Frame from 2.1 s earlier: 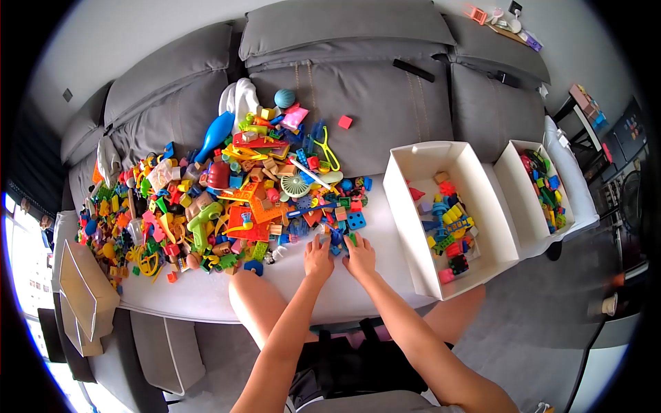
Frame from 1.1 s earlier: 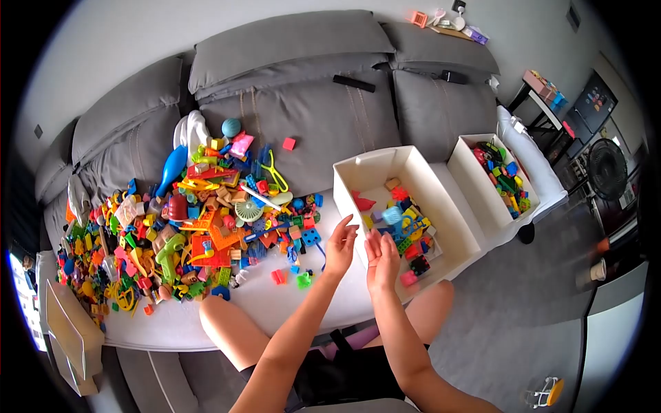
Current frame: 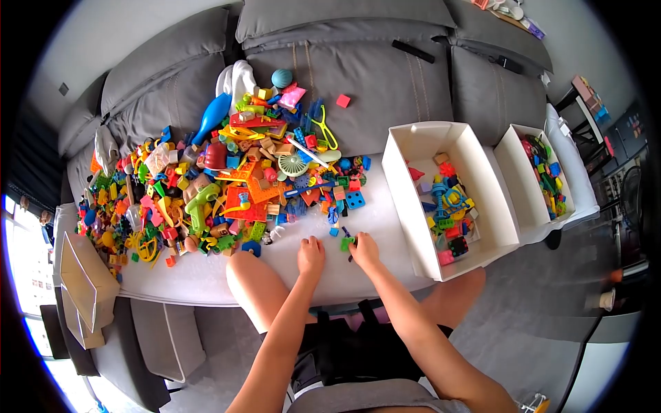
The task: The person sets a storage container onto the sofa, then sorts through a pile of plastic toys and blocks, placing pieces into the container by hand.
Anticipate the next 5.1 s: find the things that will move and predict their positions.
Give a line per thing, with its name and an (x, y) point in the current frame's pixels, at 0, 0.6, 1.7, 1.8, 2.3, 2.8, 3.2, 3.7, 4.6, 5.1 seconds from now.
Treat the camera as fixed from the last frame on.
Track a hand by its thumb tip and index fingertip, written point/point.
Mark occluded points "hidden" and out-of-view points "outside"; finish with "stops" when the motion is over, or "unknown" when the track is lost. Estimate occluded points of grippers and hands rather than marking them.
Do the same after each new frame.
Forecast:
pale green handheld fan: (293, 163) (293, 163) (293, 163) (293, 163) (312, 182) (317, 192) (356, 191) (366, 207) (449, 202) (449, 202)
small bright green piece: (347, 244) (447, 203) hidden hidden hidden hidden hidden hidden hidden hidden
small coral block: (313, 242) (414, 186) hidden hidden hidden hidden hidden hidden hidden hidden
white pen-shaped stick: (308, 152) (308, 152) (308, 152) (308, 152) (324, 172) (336, 206) (336, 206) (336, 206) (336, 206) (334, 198)
yellow-green toy tongs: (325, 128) (325, 128) (325, 128) (325, 128) (327, 146) (353, 174) stops
left hand: (320, 242)/(315, 244) (405, 180)/(411, 178) (292, 190)/(289, 182) (294, 177)/(289, 165) (314, 183)/(304, 161) (293, 207)/(282, 194) (313, 219)/(302, 209) (304, 228)/(301, 222) (338, 226)/(338, 220) (302, 235)/(295, 224)
right hand: (350, 243)/(356, 237) (446, 208)/(436, 204) (337, 189)/(337, 185) (342, 180)/(347, 172) (324, 182)/(329, 167) (339, 202)/(342, 191) (378, 214)/(367, 220) (390, 238)/(378, 243) (367, 229)/(364, 225) (348, 198)/(346, 192)

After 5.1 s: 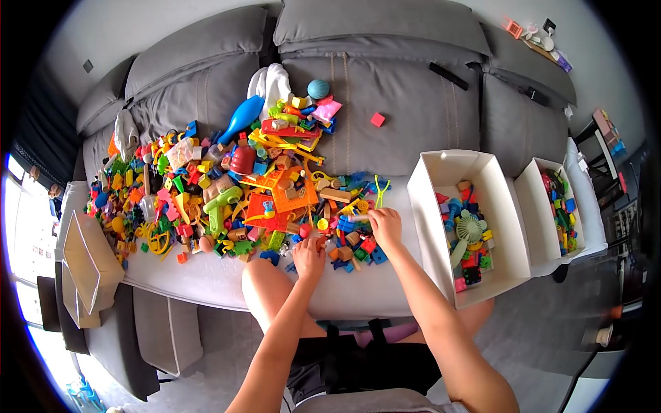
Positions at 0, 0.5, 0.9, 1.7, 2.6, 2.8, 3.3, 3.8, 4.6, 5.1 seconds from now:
blue square block with holes: (378, 255) (378, 255) (378, 255) (378, 255) (376, 252) (388, 256) (411, 248) (482, 262) stops
white pen-shaped stick: (360, 218) (443, 238) hidden hidden hidden hidden hidden hidden hidden hidden
small green block: hidden hidden hidden hidden (362, 253) (362, 253) (362, 253) (362, 253) (383, 265) (411, 267)
left hand: (323, 249)/(317, 238) (415, 215)/(401, 199) (387, 254)/(388, 247) (328, 247)/(325, 250) (351, 274)/(347, 258) (347, 265)/(342, 251) (382, 232)/(386, 231) (354, 263)/(355, 255) (350, 268)/(346, 259) (357, 277)/(361, 264)
right hand: (373, 218)/(372, 212) (434, 247)/(435, 233) (413, 254)/(418, 241) (392, 255)/(383, 255) (376, 262)/(385, 245) (385, 254)/(393, 247) (432, 253)/(417, 248) (377, 261)/(379, 249) (391, 262)/(388, 258) (418, 264)/(414, 261)

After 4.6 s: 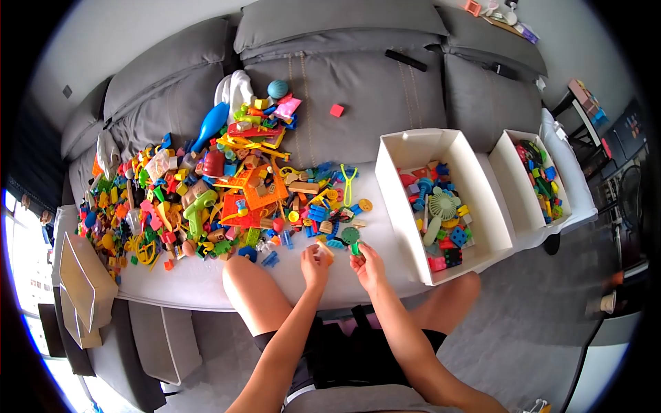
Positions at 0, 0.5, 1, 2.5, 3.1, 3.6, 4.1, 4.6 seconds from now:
dark green ridged disc: (350, 235) (350, 235) (350, 235) (407, 224) (443, 237) hidden hidden hidden
small green block: (354, 249) (382, 248) (425, 233) hidden hidden hidden hidden hidden
left hand: (324, 255)/(319, 248) (333, 264)/(335, 252) (398, 215)/(397, 206) (376, 207)/(372, 202) (330, 236)/(329, 222) (331, 246)/(331, 239) (389, 203)/(386, 186) (321, 209)/(324, 206)
right hand: (362, 245)/(359, 241) (389, 244)/(385, 242) (427, 239)/(430, 228) (419, 224)/(411, 234) (362, 225)/(369, 207) (351, 230)/(359, 220) (418, 208)/(431, 200) (360, 182)/(368, 170)

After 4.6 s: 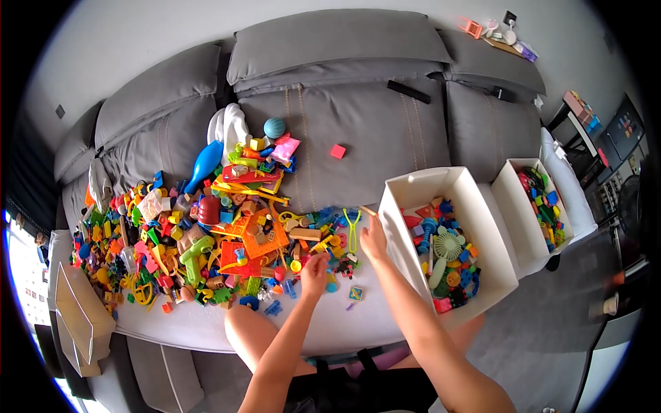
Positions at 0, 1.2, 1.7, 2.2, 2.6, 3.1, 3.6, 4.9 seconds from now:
teal ball: (275, 128) (280, 144) (291, 196) (320, 268) (320, 268) (320, 268) (320, 268) (367, 252)
pink packet: (285, 150) (292, 159) (310, 199) (314, 207) (324, 226) (357, 274) (455, 250) (458, 285)
long red plastic toy panel: (249, 176) (232, 189) (272, 288) stops
yellow-rimmed rectangular board: hidden hidden (258, 197) (267, 237) (275, 266) stops
yellow three-legged toy frame: (251, 192) hidden (225, 211) (232, 220) stops
left hand: (324, 259)/(327, 256) (284, 160)/(272, 136) (306, 213)/(299, 195) (285, 185)/(279, 175) (303, 234)/(304, 222) (306, 264)/(297, 254) (418, 255)/(391, 235) (361, 272)/(356, 252)
right hand: (364, 228)/(371, 214) (296, 152)/(304, 132) (309, 196)/(304, 186) (288, 190)/(283, 176) (317, 231)/(320, 210) (362, 266)/(358, 265) (428, 275)/(435, 259) (392, 297)/(412, 274)

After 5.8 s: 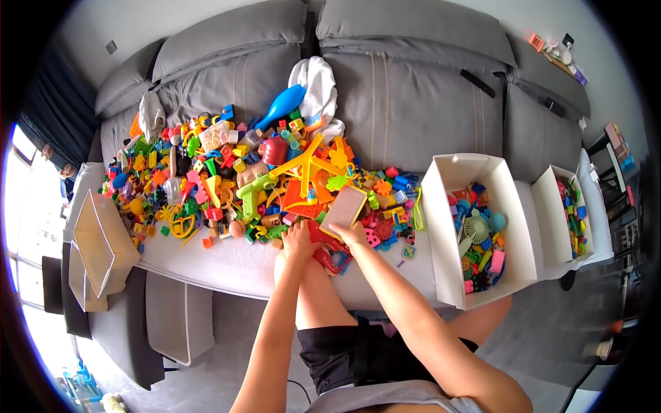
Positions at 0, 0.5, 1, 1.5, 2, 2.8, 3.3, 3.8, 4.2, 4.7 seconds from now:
long red plastic toy panel: (323, 242) (333, 221) (466, 199) stops
yellow-rimmed rectangular board: (344, 211) (395, 219) (461, 252) stops
pink pentagon toy: (372, 237) (372, 237) (372, 237) (369, 237) (396, 232) (500, 253) stops
coral ridged disc: (384, 230) (384, 230) (384, 230) (384, 230) (384, 230) (384, 230) (394, 233) (464, 240) (473, 253) (481, 266)
left hand: (322, 245)/(305, 222) (319, 224)/(311, 223) (440, 220)/(432, 204) (345, 272)/(331, 248) (347, 245)/(344, 246) (368, 248)/(369, 236) (359, 243)/(359, 235) (425, 208)/(430, 209) (381, 244)/(382, 239) (369, 259)/(363, 247)
right hand: (332, 223)/(343, 223) (408, 233)/(401, 237) (454, 248)/(455, 237) (369, 252)/(371, 234) (404, 231)/(397, 237) (393, 249)/(402, 235) (394, 239)/(400, 235) (468, 250)/(460, 246) (420, 259)/(426, 247) (400, 262)/(409, 257)

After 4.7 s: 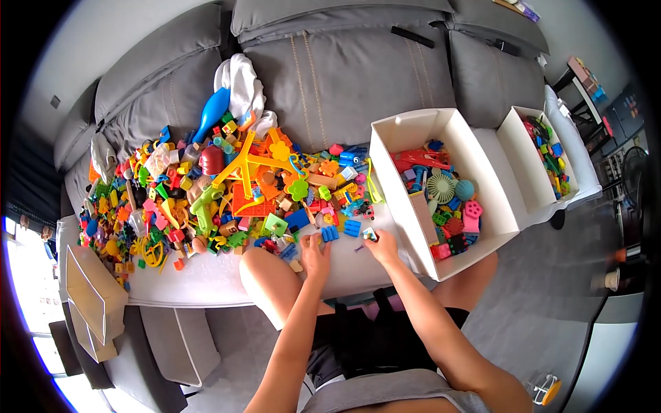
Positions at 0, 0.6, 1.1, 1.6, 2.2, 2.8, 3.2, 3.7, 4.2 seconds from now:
small square picture tile: (370, 234) (412, 204) hidden hidden hidden hidden hidden hidden hidden
blue ribbed brick: (329, 233) (329, 233) (324, 235) (312, 240) hidden hidden hidden hidden hidden
left hand: (329, 244)/(319, 234) (350, 199)/(350, 193) (333, 238)/(330, 227) (304, 234)/(307, 231) (365, 225)/(370, 216) (296, 262)/(294, 247) (297, 259)/(297, 246) (309, 250)/(305, 244) (383, 182)/(379, 168)
right hand: (364, 240)/(373, 233) (412, 212)/(403, 209) (354, 240)/(360, 224) (355, 223)/(353, 225) (385, 229)/(384, 216) (352, 240)/(354, 240) (346, 221)/(353, 219) (337, 225)/(344, 223) (428, 201)/(430, 195)

